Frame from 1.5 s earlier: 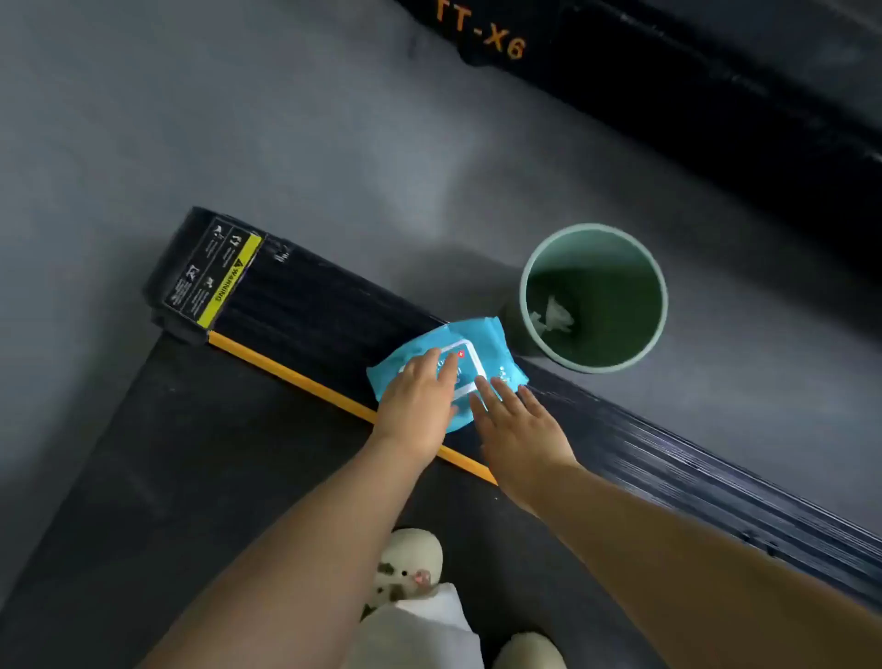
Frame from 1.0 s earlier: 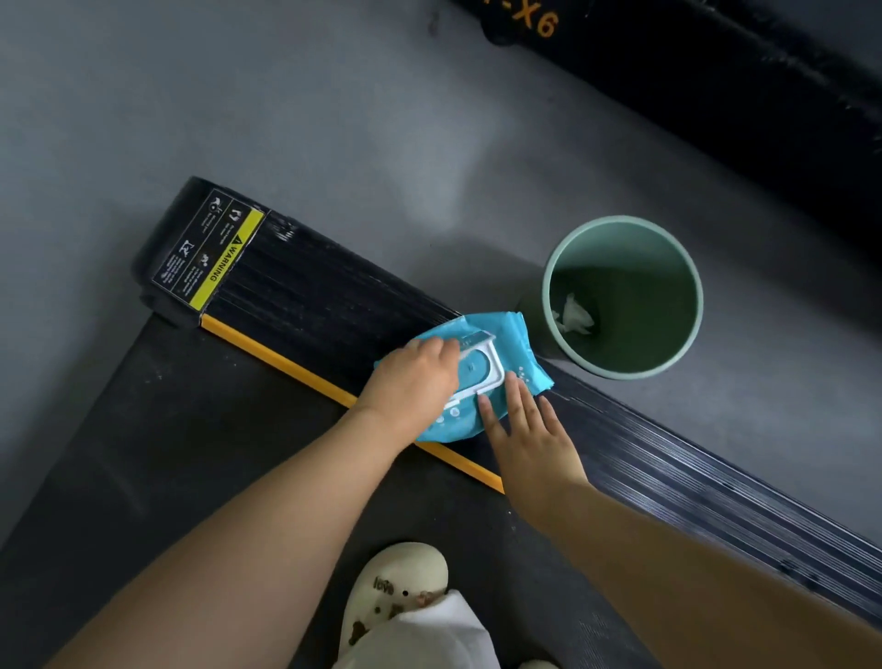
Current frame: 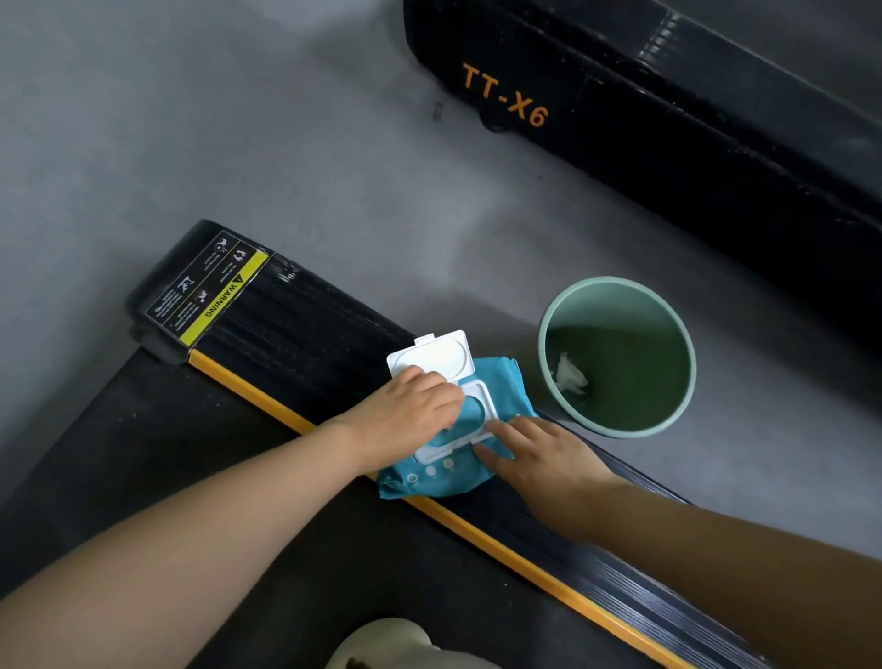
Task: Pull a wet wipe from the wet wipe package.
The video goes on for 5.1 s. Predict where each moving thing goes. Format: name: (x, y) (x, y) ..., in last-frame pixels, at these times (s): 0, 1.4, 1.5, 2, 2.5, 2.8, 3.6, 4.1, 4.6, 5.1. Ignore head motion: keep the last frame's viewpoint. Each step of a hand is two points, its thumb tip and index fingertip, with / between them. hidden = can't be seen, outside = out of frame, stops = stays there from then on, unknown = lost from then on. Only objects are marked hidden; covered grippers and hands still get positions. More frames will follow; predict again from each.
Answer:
white wet wipe: hidden hidden hidden (440, 427) (445, 435) (450, 435) (455, 427) (471, 407) (466, 416) (489, 429)
left hand: (416, 429)/(442, 430) (410, 438)/(419, 435) (409, 434)/(419, 435) (401, 449)/(425, 438) (402, 457)/(426, 441) (402, 460)/(428, 442) (447, 441)/(446, 424) (459, 423)/(448, 417) (464, 415)/(457, 395) (459, 415)/(458, 411)
right hand: (535, 516)/(489, 458) (465, 434)/(460, 423) (460, 435)/(454, 424) (461, 432)/(453, 429) (453, 420)/(447, 417) (477, 420)/(454, 414) (488, 425)/(469, 426) (470, 421)/(464, 392) (481, 417)/(460, 406) (501, 432)/(511, 417)

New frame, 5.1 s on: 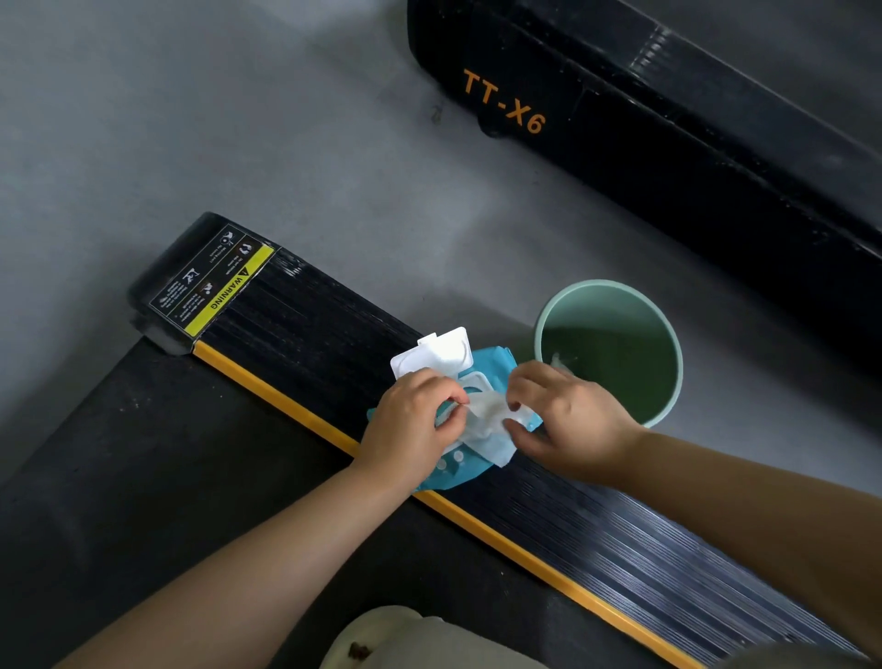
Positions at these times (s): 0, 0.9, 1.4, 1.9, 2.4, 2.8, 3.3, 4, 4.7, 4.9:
white wet wipe: (492, 421) (505, 370) (504, 384) (519, 383) (550, 365) (517, 387) (495, 412) (566, 356) (520, 403) (512, 425)
left hand: (463, 408)/(462, 404) (501, 393)/(491, 361) (529, 406)/(516, 333) (514, 390)/(510, 374) (466, 450)/(459, 429) (469, 458)/(477, 419) (449, 461)/(453, 435) (451, 417)/(459, 387) (455, 429)/(466, 413) (451, 417)/(459, 406)
right hand: (505, 423)/(513, 410) (514, 392)/(501, 392) (512, 393)/(493, 393) (548, 375)/(555, 380) (652, 332)/(631, 317) (565, 371)/(535, 372) (519, 405)/(514, 391) (582, 349)/(583, 329) (522, 404)/(508, 386) (541, 435)/(526, 429)

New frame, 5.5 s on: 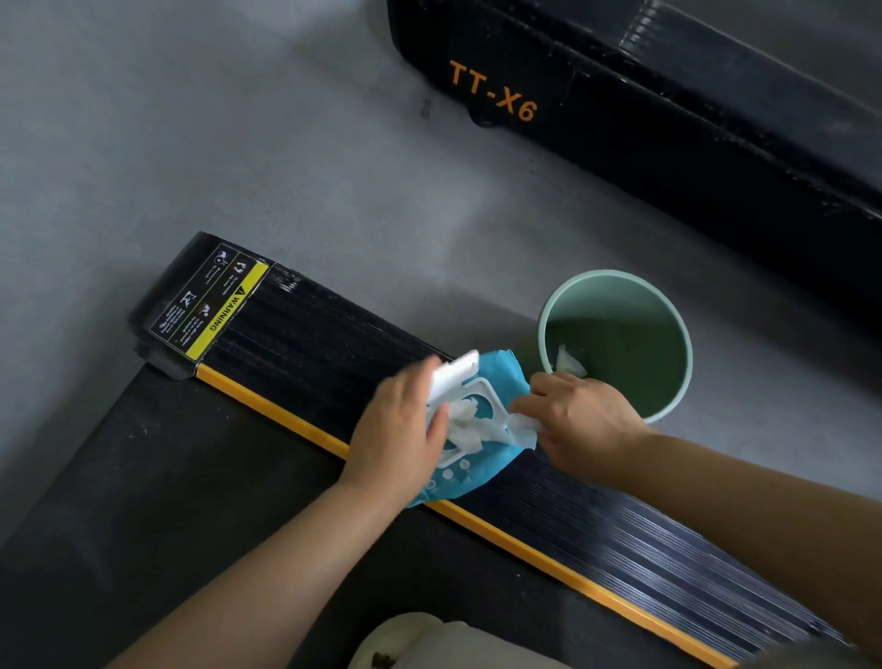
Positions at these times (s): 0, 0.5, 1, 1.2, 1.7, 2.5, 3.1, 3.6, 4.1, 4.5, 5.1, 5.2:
blue wet wipe package: (466, 425) (503, 410) hidden hidden hidden hidden hidden hidden hidden hidden hidden hidden
white wet wipe: (521, 429) (575, 392) hidden hidden hidden hidden hidden hidden hidden hidden hidden hidden
left hand: (450, 403)/(445, 351) (545, 463)/(552, 356) unknown
right hand: (554, 443)/(525, 427) (580, 399)/(573, 356) unknown

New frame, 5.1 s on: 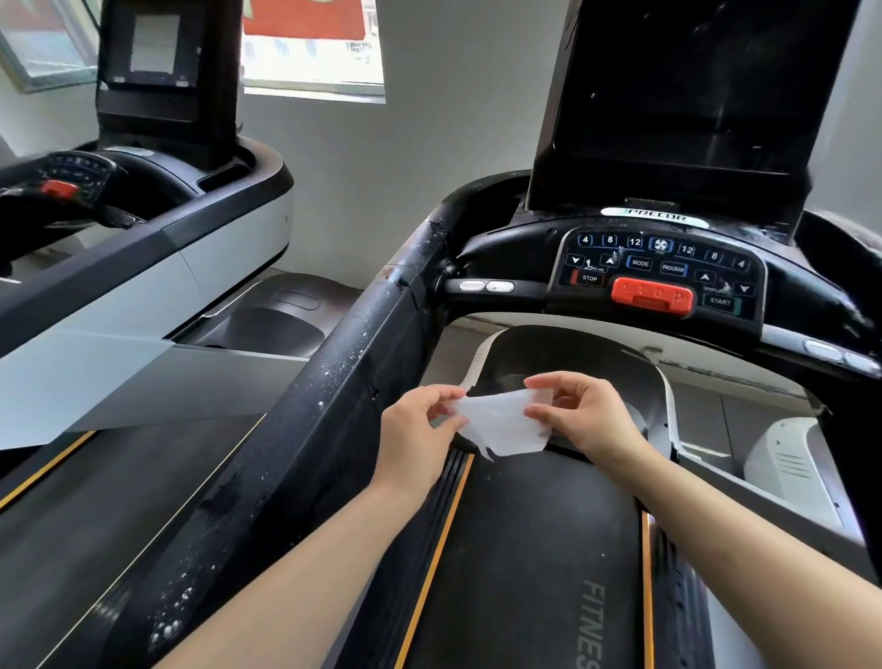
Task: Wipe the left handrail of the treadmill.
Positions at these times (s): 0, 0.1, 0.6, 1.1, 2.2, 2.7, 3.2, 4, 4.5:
white wet wipe: (502, 422) (503, 426) (508, 434) (508, 441) (468, 432) (426, 437) (164, 505) (150, 619) outside
left hand: (460, 414)/(461, 386) (457, 411)/(460, 392) (468, 409)/(478, 413) (489, 449)/(467, 401) (435, 444)/(453, 420) (411, 437)/(436, 428) (131, 552)/(146, 510) (189, 655)/(168, 594) outside/(148, 638)
right hand: (522, 408)/(521, 387) (523, 407)/(522, 391) (513, 381)/(518, 386) (522, 387)/(522, 382) (475, 415)/(474, 409) (453, 468)/(437, 465) (361, 525)/(338, 531) (251, 556)/(212, 503) (281, 534)/(221, 495)

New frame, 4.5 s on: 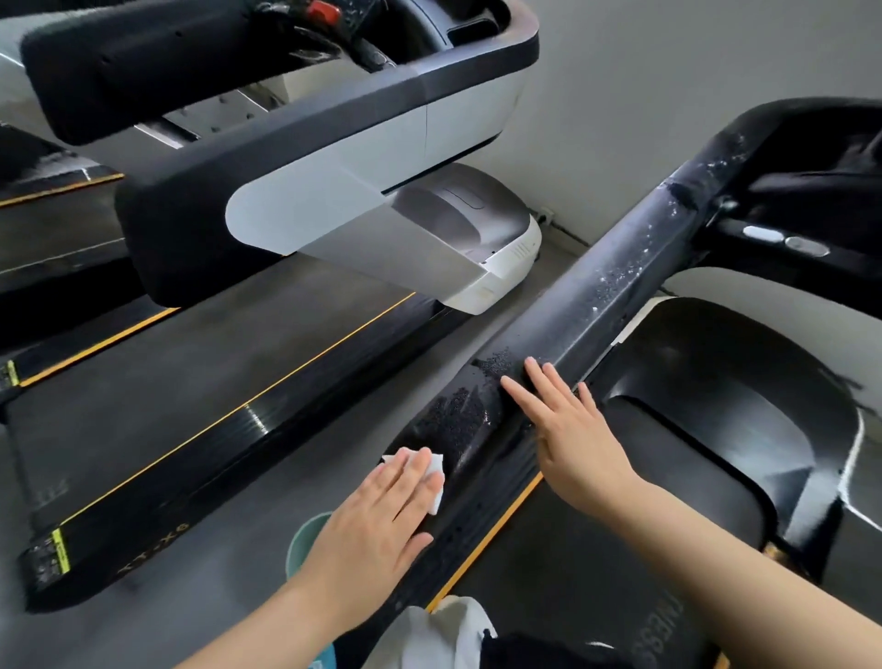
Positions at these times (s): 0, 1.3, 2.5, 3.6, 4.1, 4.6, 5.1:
white wet wipe: (418, 477) (521, 379) (490, 380) (446, 429) (408, 463) (394, 479) (408, 456)
left hand: (425, 521)/(432, 458) (465, 429)/(456, 374) (453, 474)/(412, 404) (442, 485)/(403, 408) (363, 509)/(358, 451) (387, 569)/(381, 504) (389, 562)/(377, 503)
right hand: (549, 421)/(505, 362) (509, 405)/(504, 373) (474, 427)/(467, 383) (452, 471)/(438, 424) (415, 526)/(400, 486) (421, 553)/(396, 500) (424, 510)/(415, 451)

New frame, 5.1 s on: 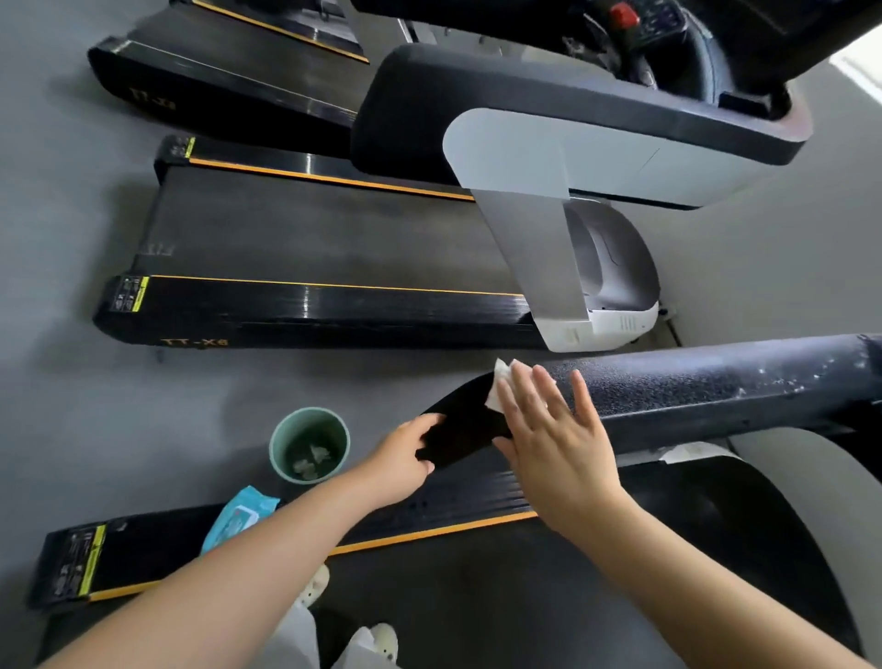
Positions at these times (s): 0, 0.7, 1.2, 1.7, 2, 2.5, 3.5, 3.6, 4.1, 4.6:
white wet wipe: (510, 388) (453, 402) (436, 428) (418, 426) (440, 434) (481, 451) (425, 454) (426, 453) (428, 446) (408, 444)
left hand: (425, 461)/(441, 412) (392, 458)/(418, 420) (376, 458)/(406, 417) (362, 464)/(396, 431) (352, 460)/(383, 426) (378, 444)/(412, 412) (398, 462)/(410, 422) (394, 462)/(406, 423) (443, 442)/(442, 429) (417, 439)/(415, 436)
right hand: (502, 436)/(513, 390) (440, 454)/(451, 389) (433, 487)/(440, 431) (413, 463)/(405, 415) (398, 491)/(385, 442) (510, 483)/(487, 446) (431, 497)/(404, 447) (430, 497)/(406, 451) (467, 451)/(460, 441) (484, 413)/(484, 384)

